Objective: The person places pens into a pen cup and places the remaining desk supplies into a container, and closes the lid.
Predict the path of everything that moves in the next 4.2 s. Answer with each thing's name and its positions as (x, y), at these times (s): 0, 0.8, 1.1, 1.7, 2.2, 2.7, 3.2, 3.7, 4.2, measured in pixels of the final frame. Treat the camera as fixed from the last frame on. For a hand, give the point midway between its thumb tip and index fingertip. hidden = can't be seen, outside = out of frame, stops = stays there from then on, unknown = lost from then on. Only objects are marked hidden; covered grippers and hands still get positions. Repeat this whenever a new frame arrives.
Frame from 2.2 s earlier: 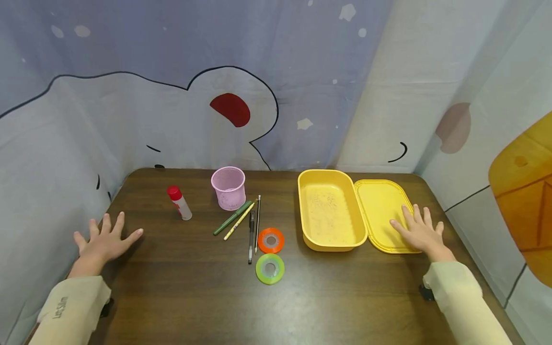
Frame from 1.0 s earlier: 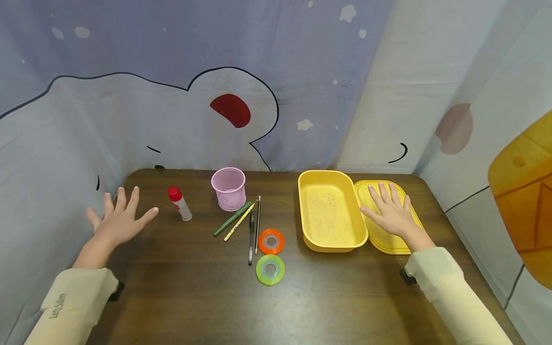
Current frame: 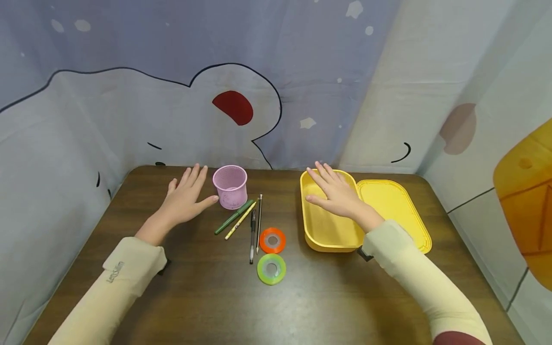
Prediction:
right hand: (304, 183) (265, 193) (254, 198) (244, 205) (243, 205) (244, 205) (244, 210) stops

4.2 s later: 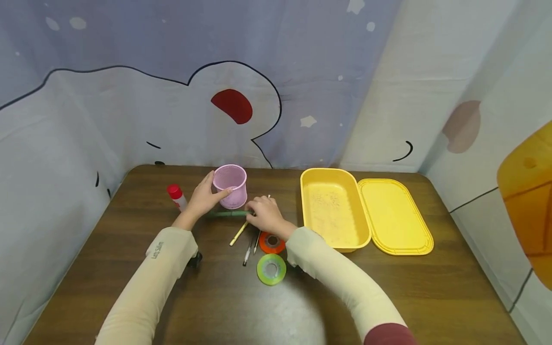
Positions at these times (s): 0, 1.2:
green pen: (228, 214) (247, 180)
right hand: (246, 213) (268, 177)

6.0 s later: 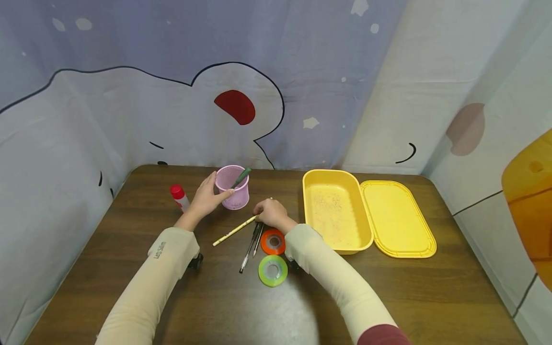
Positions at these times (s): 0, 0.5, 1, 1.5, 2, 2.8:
yellow pencil: (237, 229) (234, 227) (235, 226) (240, 216) (248, 197) (253, 169)
right hand: (252, 216) (251, 218) (253, 216) (260, 204) (269, 188) (273, 167)

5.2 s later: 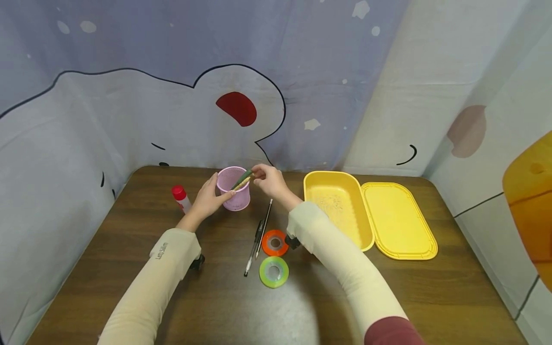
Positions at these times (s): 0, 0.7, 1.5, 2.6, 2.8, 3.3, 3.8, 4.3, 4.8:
black and clear pen: (254, 247) (254, 247) (254, 247) (253, 248) (245, 248) (237, 244) (235, 242) (233, 241) (234, 234)
right hand: (251, 176) (255, 183) (253, 209) (254, 226) (252, 228) (252, 231) (254, 231) (254, 232) (258, 224)

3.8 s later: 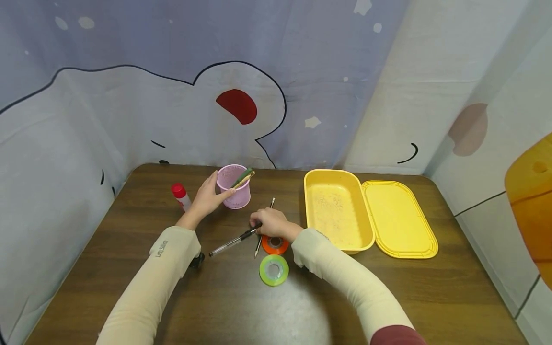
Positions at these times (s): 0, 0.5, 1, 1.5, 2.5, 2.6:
black and clear pen: (235, 241) (233, 239) (235, 233) (242, 209) (251, 177) (250, 177)
right hand: (254, 230) (254, 230) (258, 223) (265, 201) (270, 175) (269, 173)

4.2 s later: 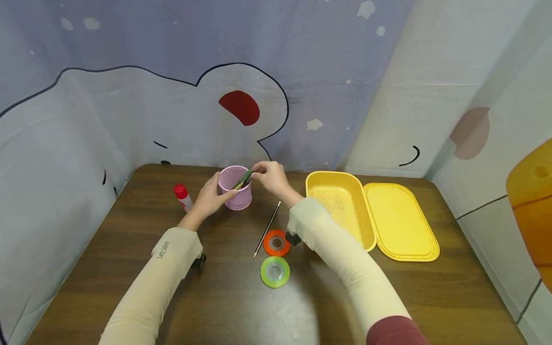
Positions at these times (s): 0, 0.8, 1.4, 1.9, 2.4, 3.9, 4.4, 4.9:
dark striped pencil: (267, 229) (267, 229) (267, 229) (267, 229) (267, 229) (254, 245) (248, 250) (243, 256)
right hand: (250, 173) (257, 175) (263, 185) (265, 195) (266, 203) (259, 221) (255, 229) (254, 235)

